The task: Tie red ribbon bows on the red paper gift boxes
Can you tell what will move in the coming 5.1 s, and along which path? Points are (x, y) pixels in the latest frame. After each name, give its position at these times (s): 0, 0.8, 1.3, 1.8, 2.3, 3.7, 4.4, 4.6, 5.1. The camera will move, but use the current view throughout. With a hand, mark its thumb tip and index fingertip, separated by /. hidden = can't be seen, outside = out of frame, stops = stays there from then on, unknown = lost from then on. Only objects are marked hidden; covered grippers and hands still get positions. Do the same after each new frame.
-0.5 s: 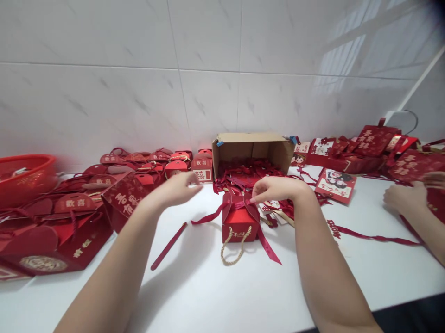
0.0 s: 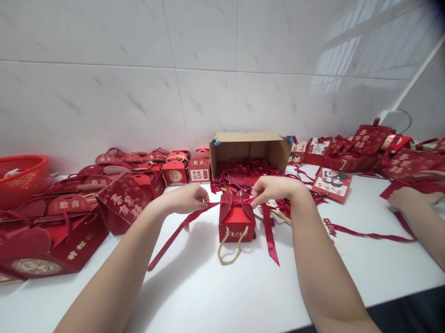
red satin ribbon: (236, 203) (236, 202) (234, 202) (233, 201) (230, 201) (204, 235) (206, 191) stops
left hand: (208, 207)/(205, 210) (199, 186)/(197, 186) (177, 168)/(182, 164) (172, 155)/(167, 155) (173, 150)/(167, 145) (134, 137)/(138, 135) (213, 180)/(194, 140) (216, 188)/(206, 152) (207, 185)/(216, 169)
right hand: (252, 207)/(262, 203) (259, 183)/(269, 191) (264, 174)/(268, 182) (268, 158)/(266, 167) (278, 143)/(258, 153) (258, 159)/(257, 149) (214, 188)/(209, 176) (210, 187)/(201, 186) (218, 186)/(208, 191)

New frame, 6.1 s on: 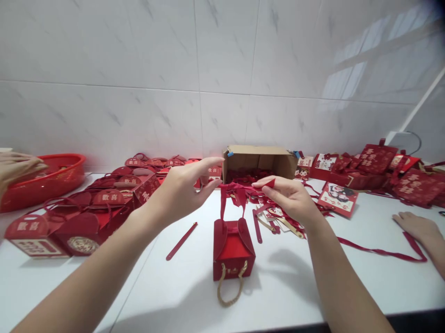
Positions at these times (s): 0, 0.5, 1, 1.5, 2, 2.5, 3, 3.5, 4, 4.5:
red gift box with gold rope handle: (233, 253) (233, 253) (235, 255) (236, 255) (237, 256) (239, 260) (238, 265) (237, 264) (234, 270) (232, 273)
red satin ribbon: (235, 190) (231, 233) (233, 237) (235, 239) (235, 240) (238, 241) (242, 229) (236, 234) (229, 234) (236, 230)
left hand: (215, 182)/(223, 162) (163, 226)/(174, 216) (213, 237)/(208, 234) (227, 239)/(213, 240) (225, 236)/(209, 242) (227, 238)/(219, 230) (237, 223)/(236, 225) (224, 234)/(215, 233) (224, 223)/(231, 231) (235, 214)/(231, 216)
right hand: (264, 190)/(254, 189) (307, 231)/(322, 247) (272, 227)/(269, 226) (245, 238)/(257, 247) (253, 235)/(265, 246) (271, 231)/(268, 237) (246, 234)/(239, 224) (238, 230)/(234, 233) (231, 235)/(226, 239) (229, 230)/(236, 245)

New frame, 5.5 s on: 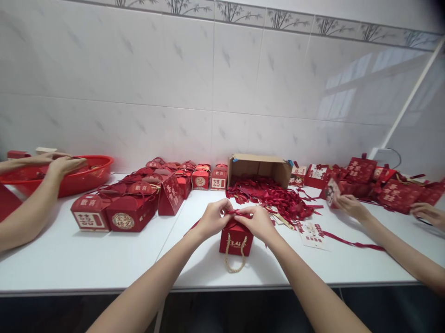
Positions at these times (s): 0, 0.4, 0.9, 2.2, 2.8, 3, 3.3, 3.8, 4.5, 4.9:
red gift box with gold rope handle: (236, 238) (237, 237) (234, 234) (241, 240) (239, 238) (240, 239) (242, 239) stops
red satin ribbon: (234, 216) (236, 216) (238, 212) (240, 226) (241, 225) (241, 225) (244, 224) stops
left hand: (230, 214)/(233, 214) (234, 212)/(235, 212) (237, 213)/(238, 214) (233, 216)/(236, 219) (235, 215)/(235, 217) (237, 216)/(233, 221) (244, 214)/(238, 220) (248, 218)/(240, 222) stops
right hand: (235, 216)/(234, 214) (236, 214)/(235, 218) (240, 208)/(236, 215) (247, 230)/(233, 225) (249, 224)/(235, 229) (249, 223)/(236, 229) (247, 231)/(236, 235) (254, 214)/(259, 209) (257, 211)/(260, 209) (251, 212)/(259, 225)

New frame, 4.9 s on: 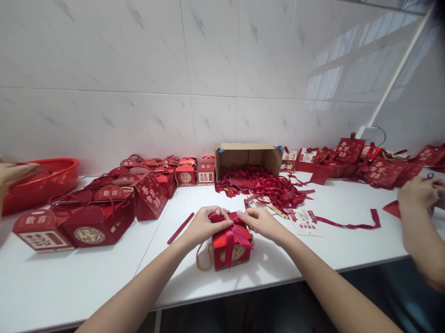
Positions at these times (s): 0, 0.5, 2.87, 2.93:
red gift box with gold rope handle: (232, 245) (232, 246) (345, 183) (345, 183)
red satin ribbon: (233, 228) (234, 227) (347, 173) (347, 173)
left hand: (234, 221)/(227, 225) (235, 223)/(223, 229) (234, 221)/(232, 215) (235, 223)/(232, 218)

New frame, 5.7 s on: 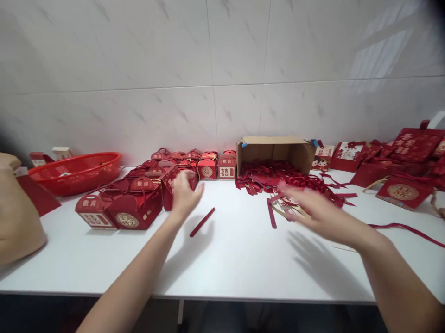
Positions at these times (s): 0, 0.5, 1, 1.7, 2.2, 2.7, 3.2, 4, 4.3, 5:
tapered dark red gift box with gold lettering: (174, 186) (192, 189) (259, 202) (248, 209) (247, 207) (247, 205) (244, 205) (242, 198) stops
gold strap handle: hidden hidden hidden (279, 207) (279, 207) (278, 202) (263, 208) (258, 232) (277, 231) (274, 232)
left hand: (203, 184)/(195, 177) (188, 176)/(185, 171) (249, 189)/(248, 186) (239, 201)/(241, 198) (238, 202)/(241, 200) (238, 196)/(237, 195) (239, 194)/(237, 195) (245, 207)/(248, 209) (245, 207)/(248, 209) (248, 217)/(250, 219)

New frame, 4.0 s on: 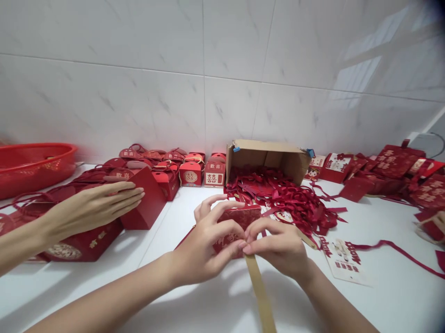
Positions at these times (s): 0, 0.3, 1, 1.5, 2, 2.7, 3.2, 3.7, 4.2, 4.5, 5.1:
tapered dark red gift box with gold lettering: (235, 227) (237, 227) (240, 229) (236, 230) (234, 236) (238, 241) (241, 228) (256, 222) stops
gold strap handle: (259, 290) (288, 291) (285, 295) (284, 291) (264, 274) (273, 278) (237, 258) (243, 244) (238, 240) (237, 239) (242, 240)
left hand: (239, 242)/(243, 244) (239, 243)/(244, 245) (244, 262)/(247, 265) (243, 256)/(244, 243) (232, 216)/(233, 210) (236, 232)/(244, 230) (243, 275)/(261, 271) (232, 244)/(260, 231) (241, 234)/(255, 229) (240, 233)/(252, 231) (243, 239)/(253, 231)
right hand: (249, 252)/(243, 257) (245, 256)/(249, 252) (248, 271)/(252, 275) (250, 262)/(254, 265) (246, 226)/(242, 228) (248, 231)/(256, 222) (249, 241)/(252, 248) (248, 245)/(250, 253) (249, 242)/(252, 250) (250, 242)/(254, 248) (253, 238)/(257, 245)

